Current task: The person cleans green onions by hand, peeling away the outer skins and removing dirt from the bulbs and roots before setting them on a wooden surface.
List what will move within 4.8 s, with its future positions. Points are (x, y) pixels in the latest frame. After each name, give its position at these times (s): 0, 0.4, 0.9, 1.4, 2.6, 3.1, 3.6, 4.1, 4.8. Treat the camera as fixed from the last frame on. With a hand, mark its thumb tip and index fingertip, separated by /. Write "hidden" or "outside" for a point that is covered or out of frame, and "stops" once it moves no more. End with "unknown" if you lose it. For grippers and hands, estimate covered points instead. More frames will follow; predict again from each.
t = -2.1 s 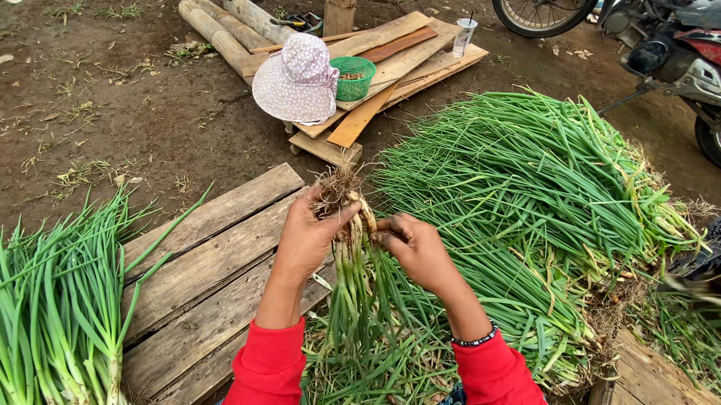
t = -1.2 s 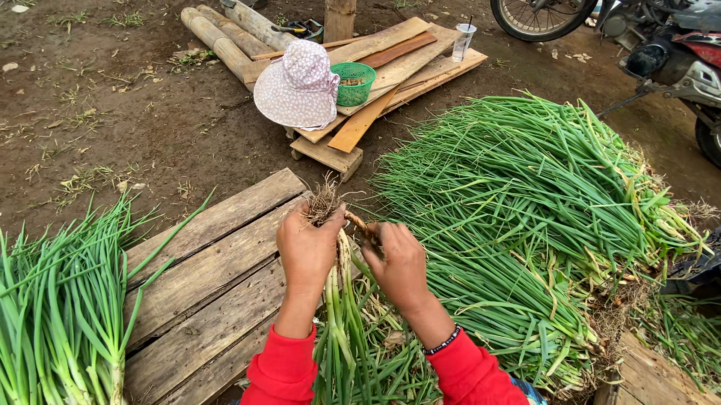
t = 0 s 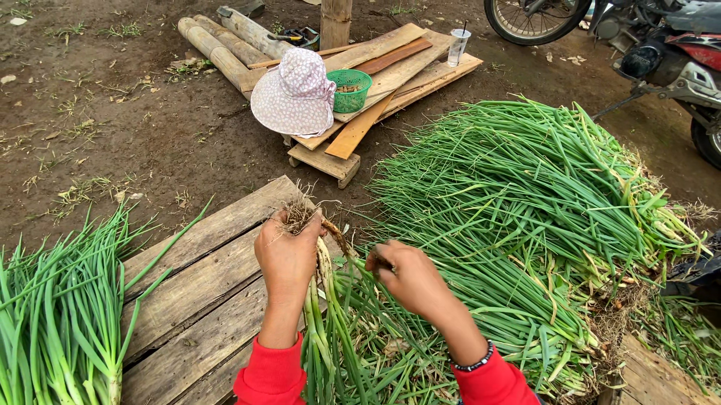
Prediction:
bunch of green onions with roots: (327, 295) (332, 295) (327, 296) (333, 295) (329, 299) (336, 294) (337, 291) (343, 289) (314, 274)
left hand: (312, 215)/(282, 216) (320, 217)/(295, 221) (312, 220)/(295, 221) (323, 220)/(304, 220) (318, 216)/(306, 223) (325, 217)/(309, 224) (353, 212)/(344, 231) (393, 238)/(373, 211) (321, 211)/(310, 194)
right hand: (376, 273)/(370, 259) (352, 255)/(358, 253) (353, 242)/(357, 229) (343, 252)/(350, 245) (353, 248)/(351, 245) (348, 253)/(356, 242) (361, 235)/(360, 229) (403, 215)/(397, 211) (399, 306)/(394, 325)

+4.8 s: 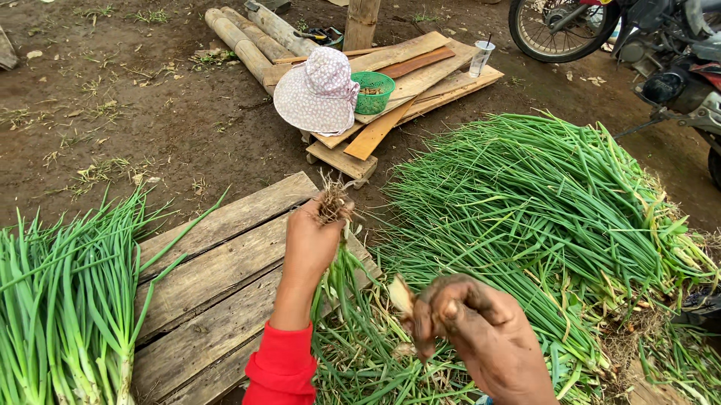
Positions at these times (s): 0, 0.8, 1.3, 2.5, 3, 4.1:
bunch of green onions with roots: (340, 270) (337, 281) (348, 285) (369, 285) (363, 294) (348, 277)
left hand: (353, 209)/(341, 190) (326, 188)/(326, 198) (366, 199)/(366, 230) (391, 194)/(371, 198) (361, 199)/(363, 235) (338, 224)/(371, 197)
right hand: (445, 308)/(438, 326) (357, 300)/(345, 286) (379, 282)/(363, 290) (380, 248)/(373, 245) (399, 258)/(384, 240) (420, 297)/(419, 297)

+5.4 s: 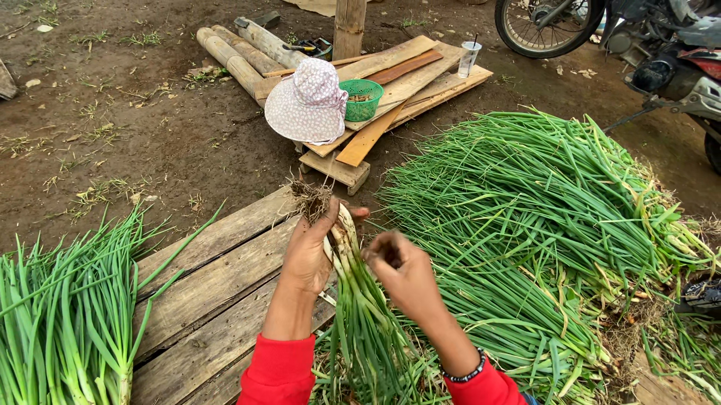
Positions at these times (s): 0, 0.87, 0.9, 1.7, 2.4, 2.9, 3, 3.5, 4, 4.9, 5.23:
bunch of green onions with roots: (353, 276) (339, 280) (339, 279) (360, 285) (343, 280) (333, 268) (337, 269) (334, 281) (335, 286) (341, 289) (346, 286)
left hand: (345, 202)/(335, 210) (355, 200)/(310, 222) (353, 200)/(309, 223) (366, 221)/(354, 208) (374, 248)/(363, 213) (324, 200)/(347, 216) (336, 207)/(342, 208) (303, 193)/(336, 217) (316, 201)/(353, 199) (316, 209)/(357, 234) (328, 234)/(348, 242)
right hand: (366, 261)/(368, 252) (354, 252)/(358, 239) (355, 252)/(361, 238) (368, 247)/(362, 243) (427, 247)/(418, 242) (344, 284)/(352, 251) (356, 272)/(350, 254) (337, 275)/(337, 266) (336, 271)/(338, 270) (340, 264)/(340, 262) (351, 254)/(350, 252)

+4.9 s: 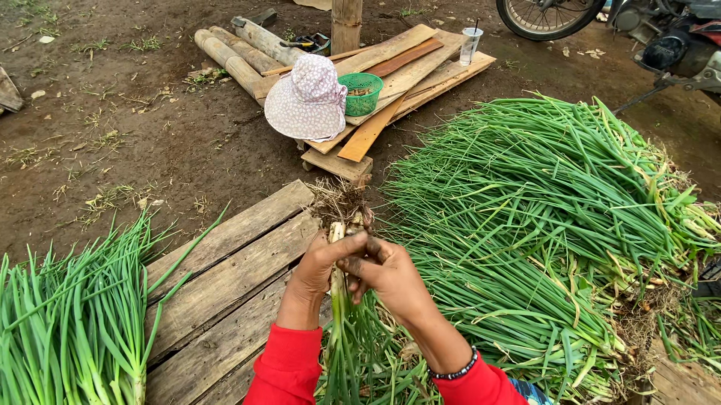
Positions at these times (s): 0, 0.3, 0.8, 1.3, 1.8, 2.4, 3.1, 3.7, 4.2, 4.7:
bunch of green onions with roots: (342, 287) (348, 284) (352, 281) (349, 275) (350, 275) (356, 280) (324, 278) (306, 289) (231, 296) (245, 285)
left hand: (314, 207)/(356, 231) (328, 232)/(349, 240) (339, 220)/(349, 215) (354, 200)/(316, 217) (369, 206)/(351, 209) (358, 215)/(355, 221) (326, 230)/(322, 215) (323, 219)/(313, 200) (201, 214)/(199, 212) (220, 207)/(233, 222)
right hand: (340, 262)/(341, 260) (352, 251)/(350, 250) (334, 278)/(362, 237) (369, 258)/(367, 231) (366, 254)/(371, 224) (386, 220)/(382, 210) (393, 230)/(383, 230) (308, 274)/(313, 256) (405, 291)/(418, 301) (385, 313)/(394, 318)

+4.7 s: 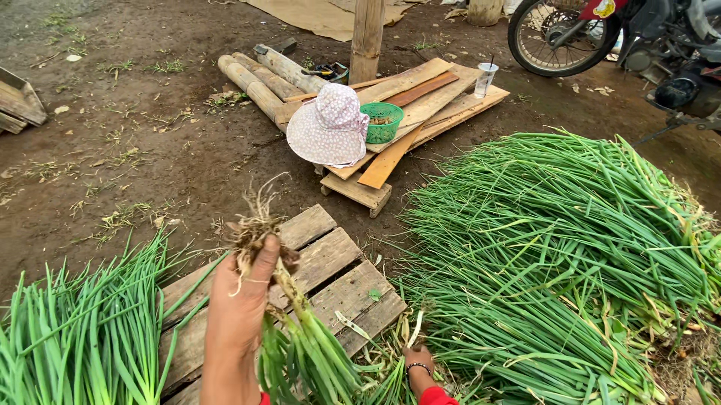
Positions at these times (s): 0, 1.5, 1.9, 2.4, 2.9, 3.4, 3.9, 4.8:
bunch of green onions with roots: (295, 321) (393, 324) (343, 302) (366, 348) (342, 299) (359, 299) (368, 302) (356, 296)
left hand: (275, 237)/(282, 252) (405, 279)/(396, 254) (339, 235)/(303, 202) (245, 232)/(222, 214) (339, 206)/(287, 208) (360, 221)/(346, 204) (372, 226)/(367, 218) (322, 225)/(319, 206)
right hand: (403, 346)/(411, 351) (429, 267)/(425, 261) (477, 305)/(464, 291) (274, 260)/(274, 227) (369, 311)/(367, 295) (391, 296)/(380, 291) (385, 278)/(376, 270) (438, 333)/(420, 314)

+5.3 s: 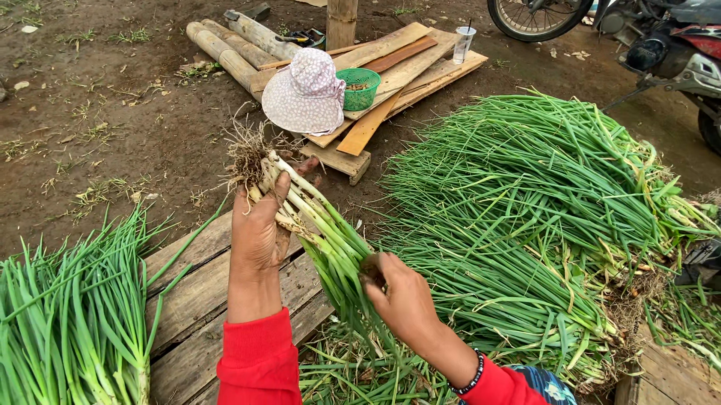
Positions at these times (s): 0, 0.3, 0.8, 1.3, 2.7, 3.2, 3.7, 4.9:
bunch of green onions with roots: (321, 236) (314, 238) (319, 247) (333, 248) (345, 244) (337, 232) (275, 241) (272, 260)
left hand: (286, 179)/(268, 158) (275, 173)/(260, 162) (293, 180)/(278, 165) (298, 179)/(266, 179) (373, 179)/(365, 162) (319, 162)/(308, 147) (189, 185)/(222, 179) (173, 229)/(209, 229)
right hand: (372, 280)/(366, 266) (368, 294)/(363, 275) (383, 285)/(369, 295) (377, 341)/(385, 358) (322, 250)/(344, 196) (330, 225)/(339, 173) (439, 233)/(428, 213) (374, 301)/(368, 294)

